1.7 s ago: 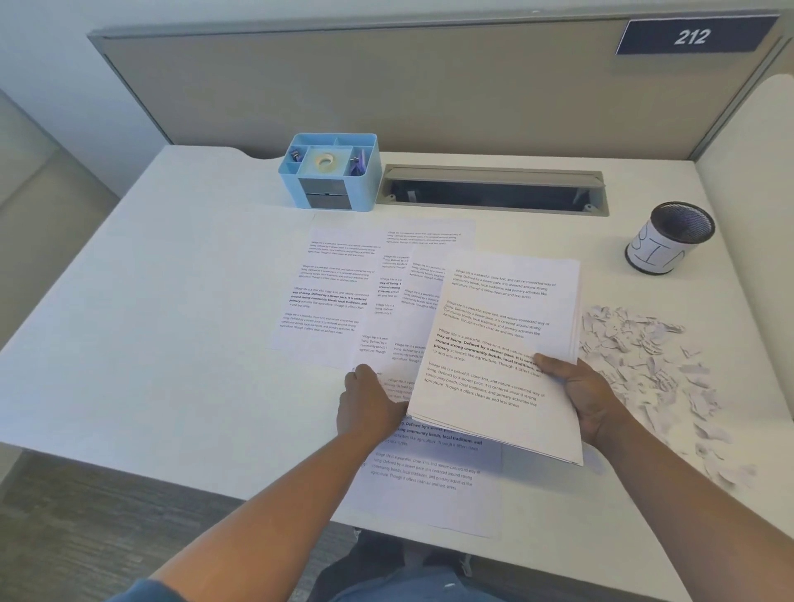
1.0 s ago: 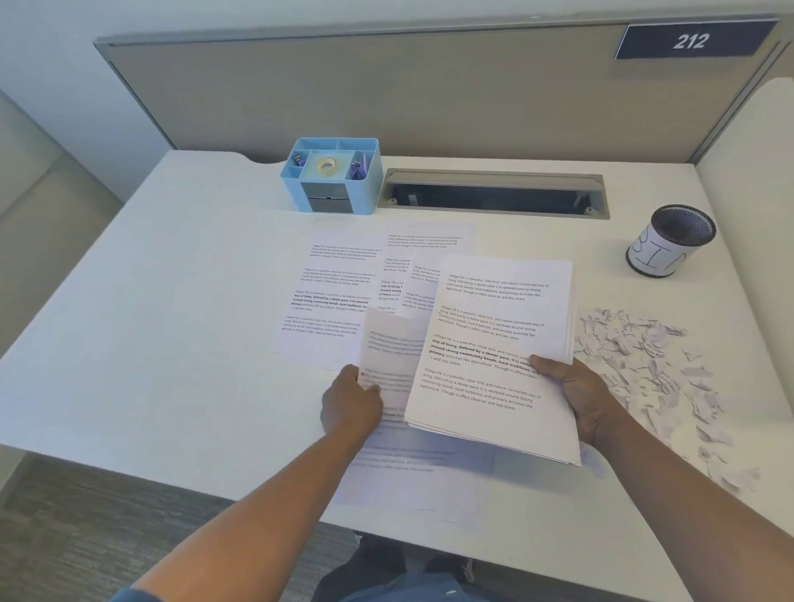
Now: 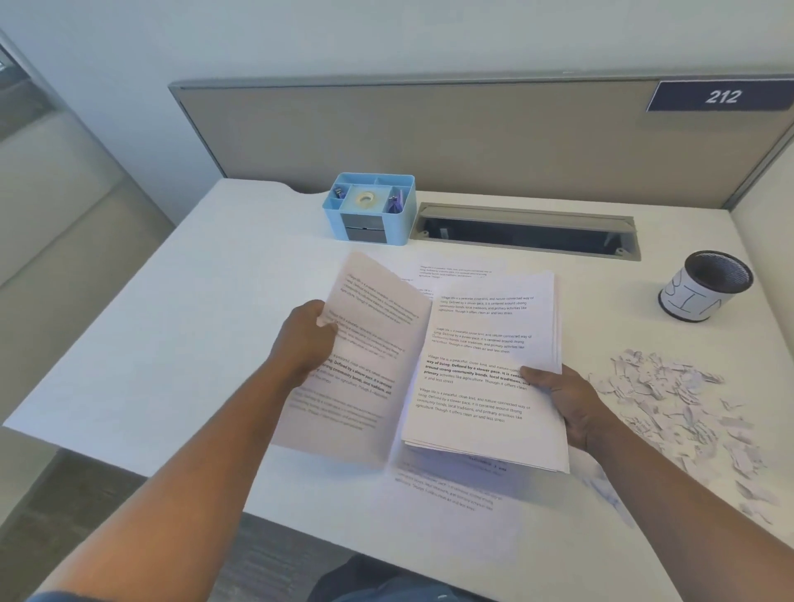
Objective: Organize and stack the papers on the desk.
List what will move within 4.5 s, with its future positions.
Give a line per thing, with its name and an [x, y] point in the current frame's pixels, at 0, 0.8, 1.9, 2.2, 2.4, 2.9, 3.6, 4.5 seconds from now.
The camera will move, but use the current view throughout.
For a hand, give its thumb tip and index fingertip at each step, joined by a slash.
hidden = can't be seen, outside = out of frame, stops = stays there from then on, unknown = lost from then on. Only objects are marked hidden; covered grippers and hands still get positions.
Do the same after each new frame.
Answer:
stack of printed papers: [488, 370] [414, 322] [361, 292] [355, 286] [342, 277] [341, 274] [362, 297] [350, 302]
printed paper sheet: [357, 360] [347, 327] hidden hidden hidden hidden hidden hidden
left hand: [328, 318]/[335, 315] [315, 299]/[321, 296] [328, 292]/[339, 283] [324, 282]/[336, 276] [316, 279]/[324, 267] [317, 284]/[322, 268] [299, 319]/[299, 305] [275, 297]/[287, 280]
right hand: [517, 376]/[512, 365] [403, 326]/[404, 322] [382, 304]/[384, 297] [378, 299]/[385, 291] [378, 303]/[389, 304] [359, 327]/[376, 305] [399, 321]/[404, 300] [401, 337]/[389, 311]

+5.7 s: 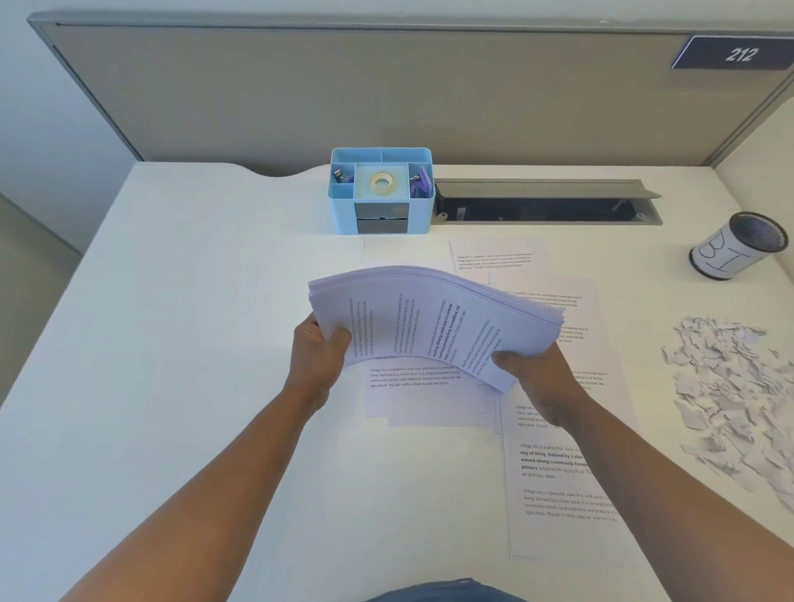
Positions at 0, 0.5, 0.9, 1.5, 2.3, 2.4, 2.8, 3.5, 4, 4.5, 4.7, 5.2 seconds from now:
stack of printed papers: [432, 323] [432, 328] [431, 329] [431, 322] [463, 346] [487, 345] [562, 294] [580, 338] [611, 420] [635, 400] [632, 401] [639, 389]
printed paper sheet: [540, 418] [540, 418] [540, 418] [540, 418] [540, 418] [540, 418] [540, 418] [540, 418] [573, 428] [598, 435] [593, 433] [607, 420]
printed paper sheet: [567, 469] [567, 469] [567, 469] [567, 469] [567, 469] [567, 469] [567, 469] [567, 469] [567, 469] [567, 469] [567, 469] [572, 504]
left hand: [343, 338]/[355, 323] [349, 346]/[359, 330] [358, 340]/[357, 326] [358, 335]/[357, 319] [389, 333]/[389, 314] [398, 322]/[392, 310] [514, 328]/[514, 317] [526, 345]/[527, 325] [554, 408]/[556, 391] [542, 427]/[500, 416] [548, 446]/[505, 426] [533, 409]/[521, 418]
right hand: [491, 357]/[491, 321] [490, 364]/[490, 329] [487, 362]/[490, 329] [494, 360]/[491, 326] [532, 381]/[525, 353] [552, 387]/[546, 360] [589, 357]/[593, 331] [695, 349]/[657, 342] [655, 415]/[629, 396] [671, 398]/[653, 381] [668, 398]/[652, 382] [676, 384]/[660, 368]

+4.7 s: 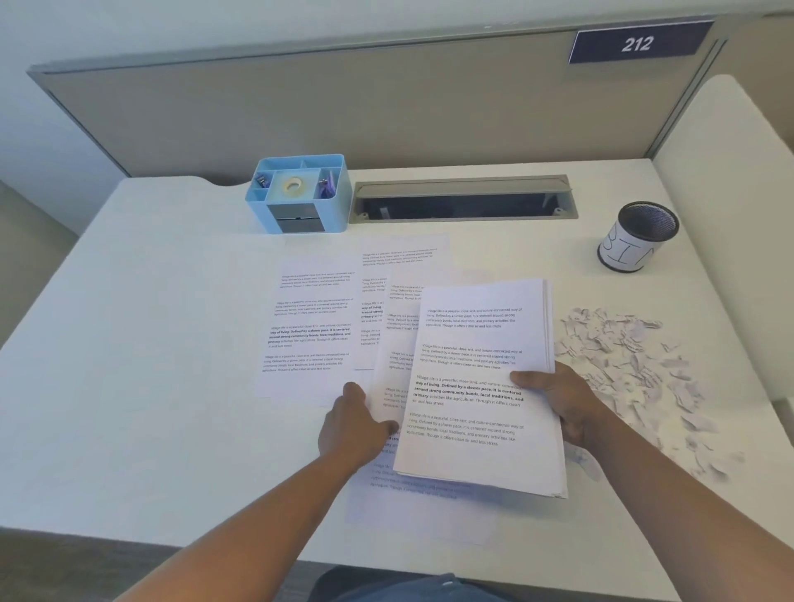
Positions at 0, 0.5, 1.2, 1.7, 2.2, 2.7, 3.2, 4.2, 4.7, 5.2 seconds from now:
stack of printed papers: [481, 385] [491, 374] [489, 351] [481, 345] [493, 335] [494, 347] [496, 365] [491, 372] [491, 374] [491, 383]
printed paper sheet: [397, 403] [397, 393] [400, 340] [401, 342] [384, 318] [354, 293] [407, 344] [399, 351] [400, 351] [401, 358]
printed paper sheet: [424, 493] [410, 478] [384, 412] [383, 407] [371, 392] [366, 410] [438, 441] [427, 458] [428, 460] [441, 466]
left hand: [398, 423]/[362, 403] [382, 387]/[369, 394] [384, 325]/[383, 334] [398, 317]/[391, 314] [355, 291]/[359, 283] [306, 278]/[309, 262] [355, 327]/[352, 310] [351, 330]/[349, 324] [352, 325]/[352, 318] [356, 330]/[359, 327]
right hand: [512, 382]/[505, 367] [522, 369]/[516, 354] [517, 346]/[512, 332] [508, 340]/[504, 327] [521, 331]/[518, 317] [517, 343]/[513, 327] [488, 332]/[476, 330] [478, 350]/[475, 337] [481, 352]/[477, 340] [484, 358]/[479, 347]

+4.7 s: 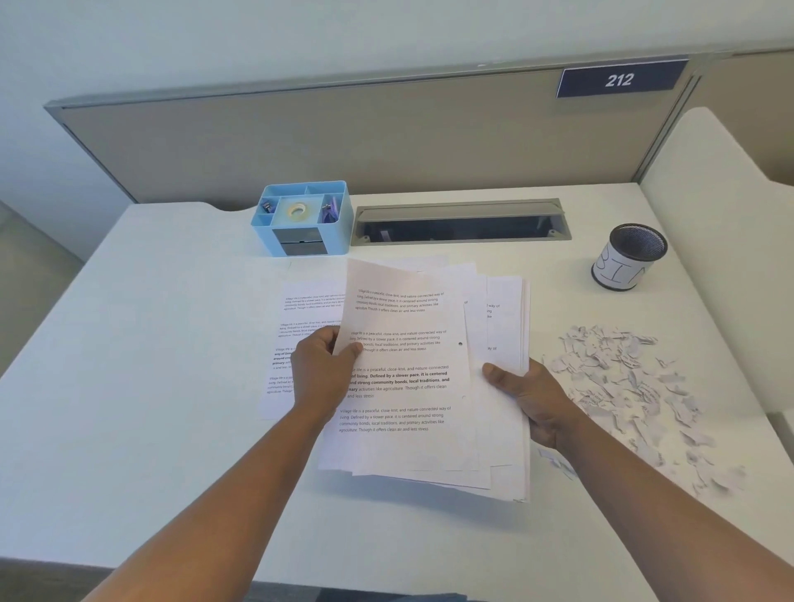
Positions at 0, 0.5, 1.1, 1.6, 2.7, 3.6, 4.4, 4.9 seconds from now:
stack of printed papers: [494, 391] [494, 400] [494, 402] [441, 394] [429, 336] [437, 344] [443, 354] [447, 347]
printed paper sheet: [434, 478] [447, 484] [475, 382] hidden hidden hidden hidden hidden
left hand: [357, 345]/[357, 338] [361, 350]/[365, 347] [350, 358]/[346, 345] [366, 367]/[368, 351] [388, 331]/[382, 317] [353, 331]/[387, 326] [364, 343]/[391, 340] [373, 319]/[403, 334]
right hand: [484, 370]/[479, 358] [487, 376]/[481, 365] [492, 379]/[486, 367] [488, 370]/[475, 367] [473, 355]/[466, 338] [472, 373]/[471, 364] [472, 388]/[468, 360] [476, 380]/[475, 359]

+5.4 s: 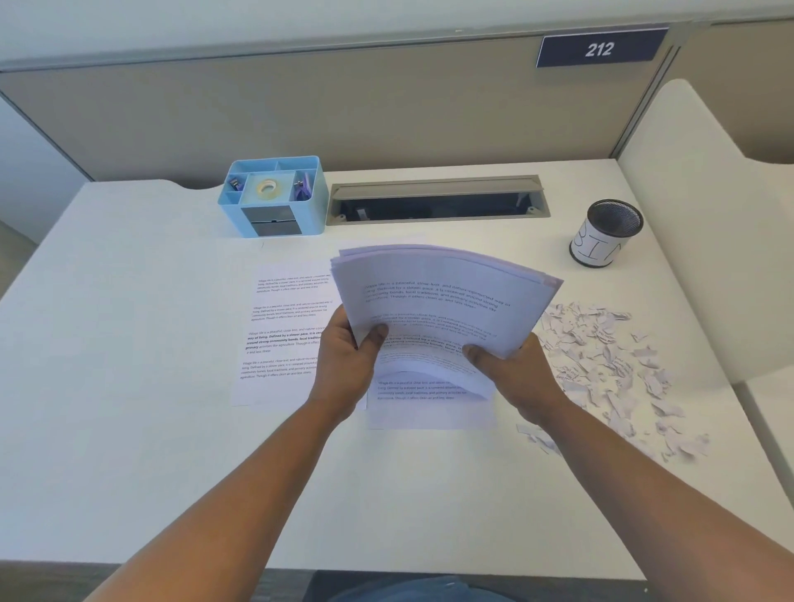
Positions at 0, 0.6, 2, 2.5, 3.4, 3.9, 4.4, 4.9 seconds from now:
stack of printed papers: [437, 323] [435, 326] [445, 346] [470, 335] [418, 320] [422, 319] [422, 318] [414, 323]
printed paper sheet: [283, 333] [283, 333] [283, 333] [283, 333] [290, 300] [307, 276] [306, 275] [298, 294]
printed paper sheet: [375, 250] [375, 250] [375, 250] [375, 250] [334, 285] [339, 280] [334, 283] [326, 294]
left hand: [382, 326]/[379, 305] [383, 334]/[385, 315] [400, 355]/[404, 339] [350, 337]/[322, 321] [293, 334]/[275, 329] [351, 325]/[334, 318] [330, 339]/[327, 323] [328, 338]/[307, 328]
right hand: [465, 348]/[467, 327] [465, 353]/[463, 331] [476, 364]/[469, 347] [497, 355]/[491, 339] [443, 332]/[437, 321] [447, 330]/[438, 323] [446, 329]/[438, 322] [439, 337]/[434, 326]

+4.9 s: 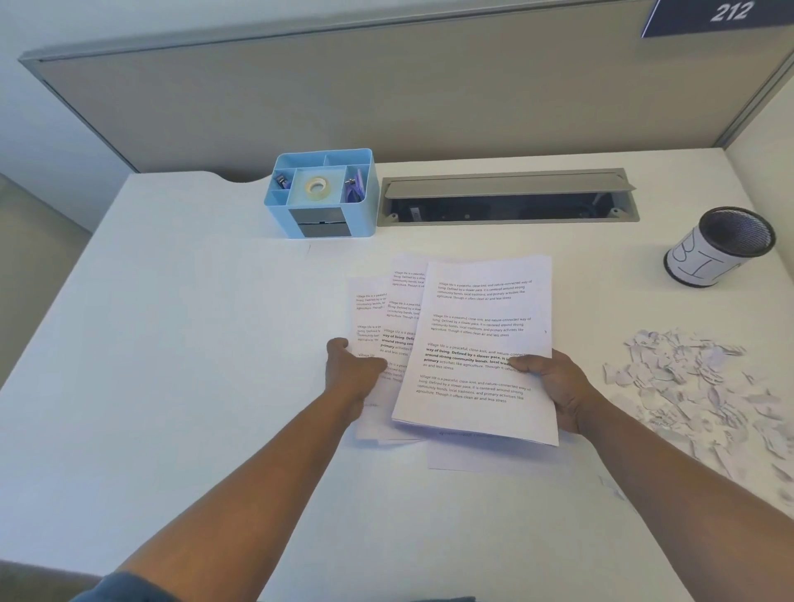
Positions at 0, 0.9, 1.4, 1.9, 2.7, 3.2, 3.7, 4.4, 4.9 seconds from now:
stack of printed papers: [480, 348] [482, 347] [519, 353] [486, 373] [497, 332] [500, 335] [505, 351] [501, 357] [498, 354]
printed paper sheet: [370, 341] [296, 281] [347, 314] [381, 363] hidden hidden hidden hidden hidden
printed paper sheet: [399, 338] [335, 284] [420, 336] [450, 363] hidden hidden hidden hidden hidden
left hand: [384, 361]/[361, 348] [272, 266]/[278, 265] [353, 346]/[356, 327] [378, 320]/[390, 323] [431, 323]/[426, 307] [427, 317]/[429, 303] [434, 269]/[395, 261] [406, 311]/[438, 306] [444, 358]/[446, 334]
right hand: [510, 367]/[503, 353] [509, 367]/[504, 352] [517, 352]/[505, 344] [546, 355]/[517, 353] [535, 357]/[525, 335] [537, 348]/[553, 318] [545, 341]/[546, 318] [527, 374]/[533, 344] [530, 369]/[531, 346]

